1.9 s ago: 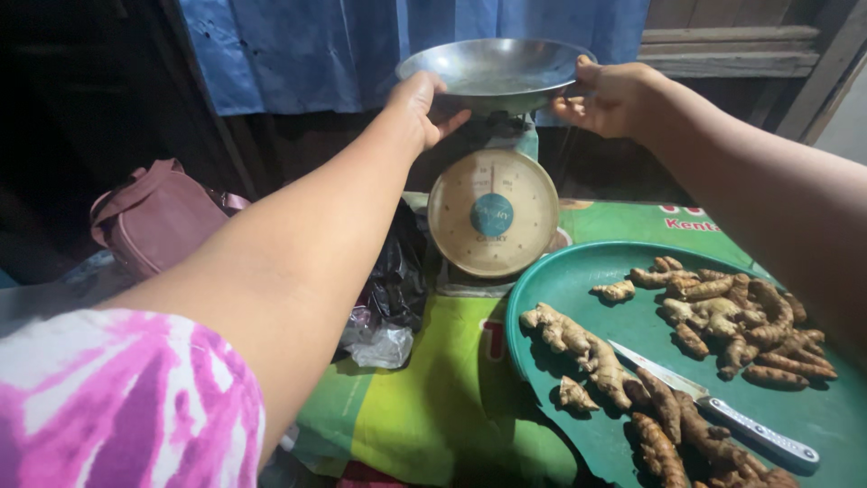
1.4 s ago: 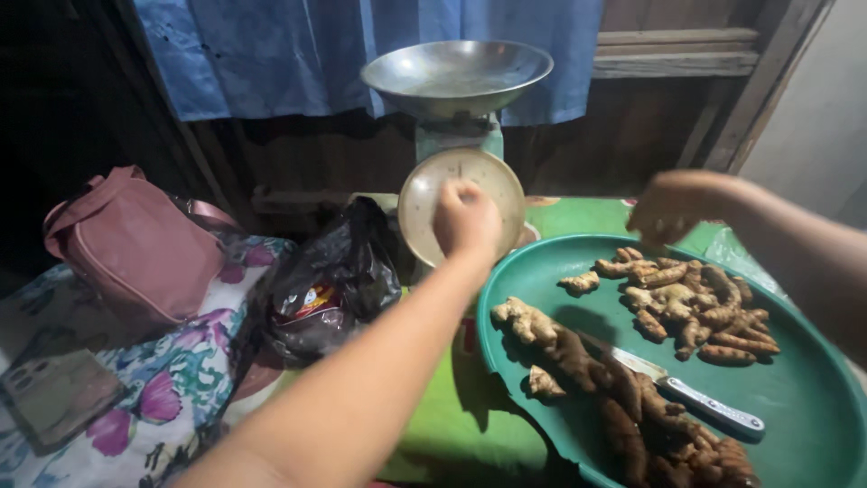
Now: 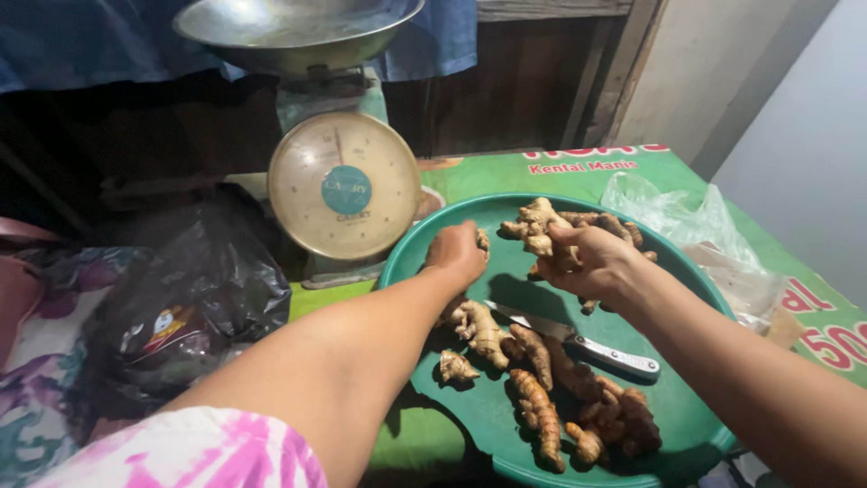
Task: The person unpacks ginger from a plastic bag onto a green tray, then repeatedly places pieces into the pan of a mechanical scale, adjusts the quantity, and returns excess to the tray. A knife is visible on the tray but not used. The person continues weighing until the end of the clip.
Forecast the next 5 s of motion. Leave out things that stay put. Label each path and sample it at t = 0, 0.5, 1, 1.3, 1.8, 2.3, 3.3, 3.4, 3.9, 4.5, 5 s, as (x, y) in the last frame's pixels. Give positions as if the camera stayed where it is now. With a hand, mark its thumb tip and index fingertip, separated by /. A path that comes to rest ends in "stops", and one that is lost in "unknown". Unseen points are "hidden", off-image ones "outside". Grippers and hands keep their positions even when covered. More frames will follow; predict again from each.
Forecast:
medium pale ginger cluster: (545, 226) (528, 218) (407, 28) outside (337, 25) (351, 35) (309, 38) stops
small pale ginger piece: (481, 241) (500, 227) hidden hidden hidden hidden hidden hidden hidden hidden hidden
large pale ginger root: (478, 329) (478, 329) (478, 329) (478, 329) (478, 329) (478, 329) (478, 329) (478, 329) (474, 332) (492, 348) (483, 343)
bunch of large turmeric roots: (580, 403) (580, 403) (580, 403) (580, 403) (580, 403) (580, 403) (580, 403) (580, 403) (580, 403) (602, 421) (574, 413)
left hand: (483, 254)/(478, 235) (498, 240)/(492, 232) (366, 93)/(362, 81) (301, 46)/(283, 20) (286, 66)/(282, 35) (287, 74)/(286, 40) (448, 220)/(450, 178) (451, 237)/(457, 201) (488, 373)/(470, 301) (480, 388)/(477, 328) (468, 355)/(477, 316)
right hand: (555, 228)/(553, 234) (536, 210)/(528, 226) (423, 42)/(411, 32) outside (318, 18)/(337, 20) (363, 28)/(369, 18) (471, 206)/(457, 198) (481, 225)/(464, 218) (533, 337)/(534, 320) (546, 358)/(555, 353) (542, 447)/(551, 366)

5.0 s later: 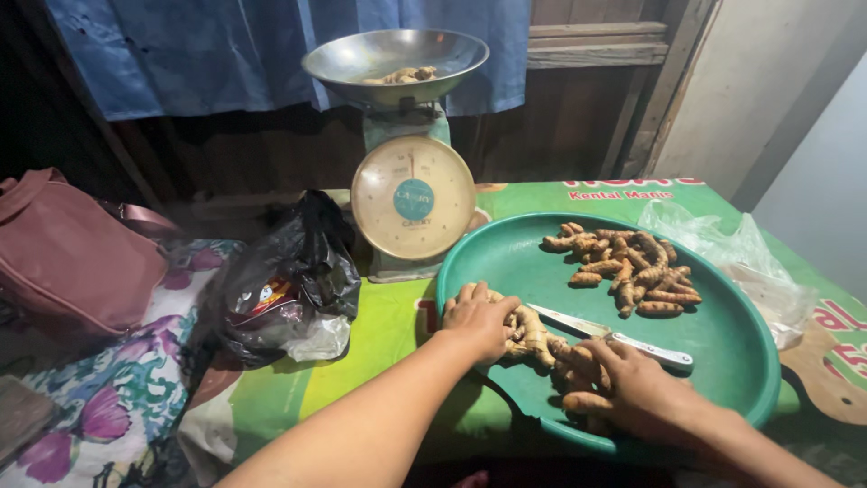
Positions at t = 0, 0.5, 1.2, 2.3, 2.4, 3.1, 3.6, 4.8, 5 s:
medium pale ginger cluster: (405, 76) (405, 76) (405, 76) (424, 74) (417, 77) (410, 69) (515, 83) (520, 247) (520, 247)
large pale ginger root: (523, 329) (546, 338) (532, 339) stops
bunch of large turmeric roots: (603, 386) (632, 394) (651, 385) stops
left hand: (510, 334)/(519, 303) (510, 390)/(525, 316) (512, 303)/(511, 258) (397, 100)/(393, 79) (397, 102)/(393, 75) (398, 102)/(389, 88) (442, 161)/(449, 121) (598, 283)/(591, 218) (600, 291)/(605, 206)
right hand: (574, 403)/(583, 342) (616, 426)/(611, 383) (597, 301)/(588, 280) (410, 90)/(418, 85) (412, 94)/(416, 84) (390, 63)/(402, 54) (520, 97)/(536, 67) (635, 296)/(664, 233) (645, 313)/(673, 226)

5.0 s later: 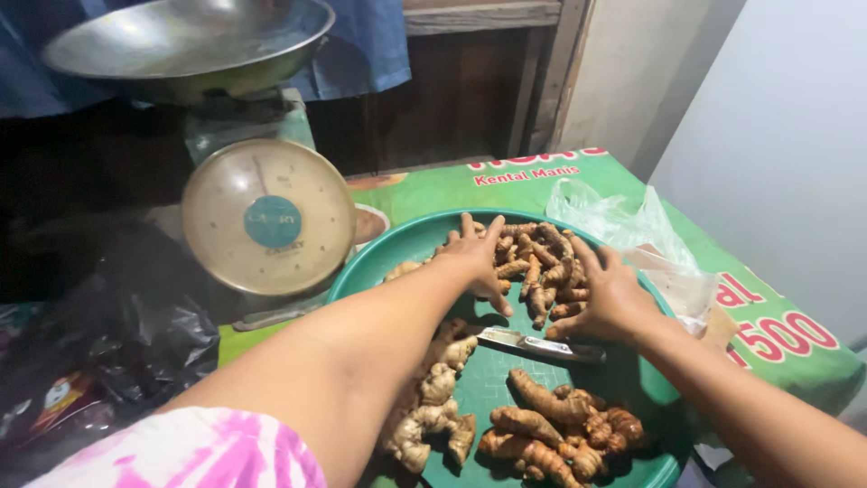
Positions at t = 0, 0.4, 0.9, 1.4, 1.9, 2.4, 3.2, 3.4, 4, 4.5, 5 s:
bunch of small turmeric roots: (539, 268) (531, 266) (522, 262) (524, 257) (538, 252) (526, 102) outside (171, 25) (203, 54) (186, 57) (186, 57)
left hand: (504, 318)/(501, 214) (503, 302)/(505, 214) (503, 287)/(505, 230) (503, 275)/(490, 212) (517, 267)/(525, 212) (502, 108)/(511, 57) (193, 35)/outside (203, 47)/(198, 9) (220, 46)/(233, 41) (296, 41)/(303, 31) (525, 285)/(527, 271)
right hand: (553, 336)/(573, 232) (541, 324)/(545, 220) (519, 315)/(525, 222) (521, 286)/(528, 223) (543, 275)/(539, 223) (524, 140)/(516, 62) (187, 20)/outside (188, 46)/(158, 7) (228, 68)/(220, 24) (465, 131)/(453, 133) (579, 361)/(573, 343)

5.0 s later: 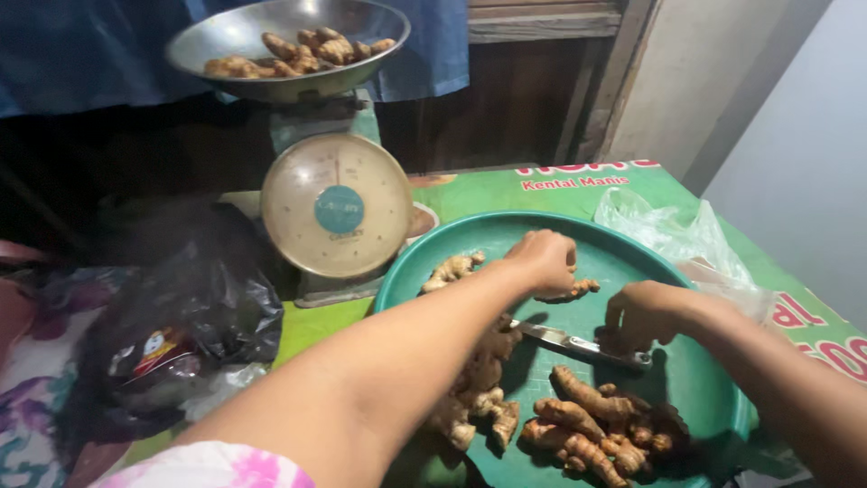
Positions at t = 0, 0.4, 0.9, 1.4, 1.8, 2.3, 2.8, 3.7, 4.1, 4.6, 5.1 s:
left hand: (568, 275)/(571, 263) (563, 305)/(553, 247) (558, 289)/(529, 253) (549, 227)/(533, 220) outside/(393, 3) (303, 22)/(285, 8) (278, 18)/outside (358, 329)/(336, 276) (392, 420)/(379, 345) (388, 437)/(377, 359) (386, 438)/(377, 359)
right hand: (618, 352)/(611, 336) (593, 297)/(596, 268) (553, 301)/(562, 257) (521, 242)/(512, 206) (374, 27)/(369, 17) (299, 34)/(267, 2) outside (372, 341)/(361, 284) (405, 454)/(376, 375) (400, 461)/(379, 385) (405, 466)/(378, 387)

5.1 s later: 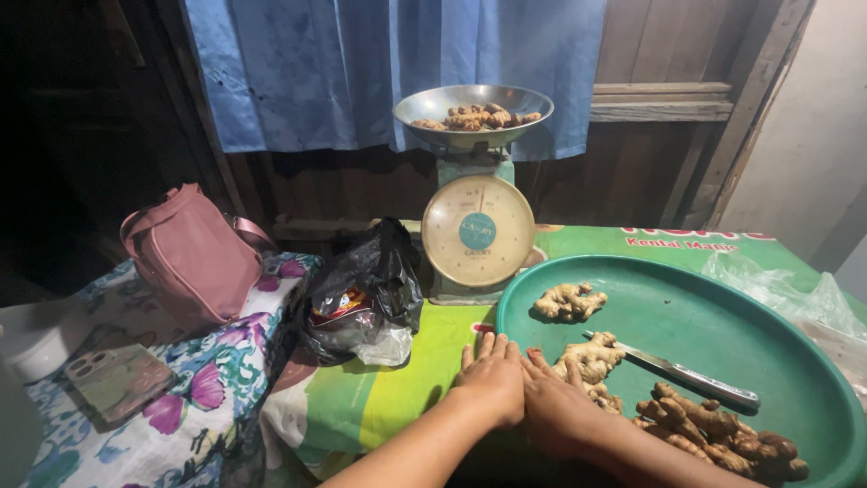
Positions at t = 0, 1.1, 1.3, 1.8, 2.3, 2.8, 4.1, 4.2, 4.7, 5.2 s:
steel scale pan: (473, 115) (479, 105) (478, 105) (491, 81) (659, 126) (733, 242) (766, 194) (790, 187) (638, 251) (466, 277)
bunch of small turmeric roots: (477, 118) (483, 110) (481, 110) (487, 93) (655, 143) (733, 263) (709, 294) stops
left hand: (511, 395)/(508, 338) (450, 115)/(443, 114) (451, 122)/(443, 118) (460, 113)/(436, 93) (606, 169)/(583, 153) (624, 277)/(605, 270) (610, 314)/(602, 292) (606, 316)/(593, 298) (545, 238)/(551, 258) (403, 314)/(406, 301)
right hand: (524, 420)/(507, 358) (513, 105)/(504, 122) (511, 117)/(507, 123) (519, 114)/(516, 113) (698, 170)/(683, 172) (759, 305)/(750, 292) (837, 243)/(861, 232) (840, 239)/outside (704, 299)/(695, 298) (527, 386)/(544, 335)

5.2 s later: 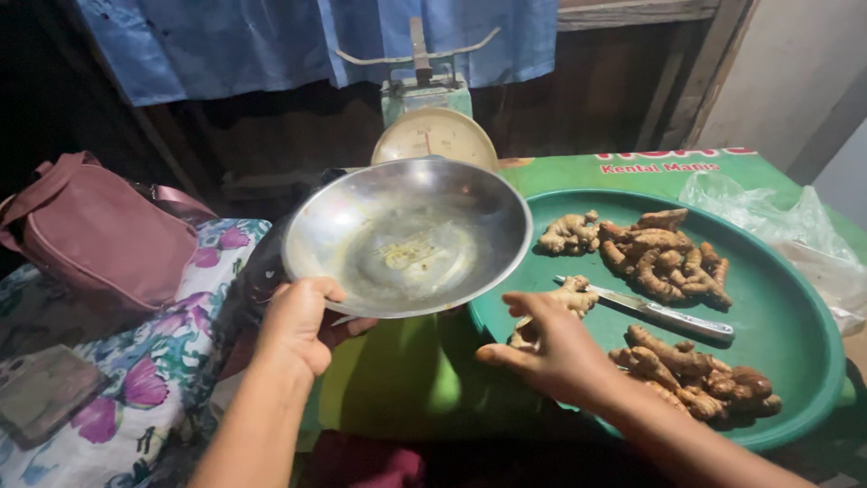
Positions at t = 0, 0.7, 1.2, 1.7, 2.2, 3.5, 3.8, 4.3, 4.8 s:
steel scale pan: (408, 237) (430, 265) (446, 299) (435, 306) (442, 317) stops
green round tray: (657, 316) (696, 306) (726, 303) (727, 300) (728, 303) (749, 272) (734, 269) (698, 250) (698, 250)
wooden cutting board: (851, 339) hidden hidden hidden hidden (676, 125) (565, 165) (546, 198) (548, 196)
clear plastic bag: (772, 228) (772, 228) (772, 228) (772, 228) (772, 228) (698, 78) (584, 138) (577, 149) (560, 156)
left hand: (339, 288)/(346, 270) (364, 312)/(371, 295) (384, 348)/(382, 333) (379, 359)/(374, 343) (434, 318)/(423, 275) (670, 402)/(700, 369) (719, 389)/(743, 360) (657, 342)/(677, 318) (401, 293)/(393, 279)
right hand: (484, 352)/(502, 292) (556, 359)/(548, 333) (653, 394)/(646, 377) (657, 397)/(663, 385) (774, 284)/(778, 281) (707, 104)/(688, 107) (596, 144)/(591, 141) (565, 188)/(571, 175) (505, 239)/(522, 234)

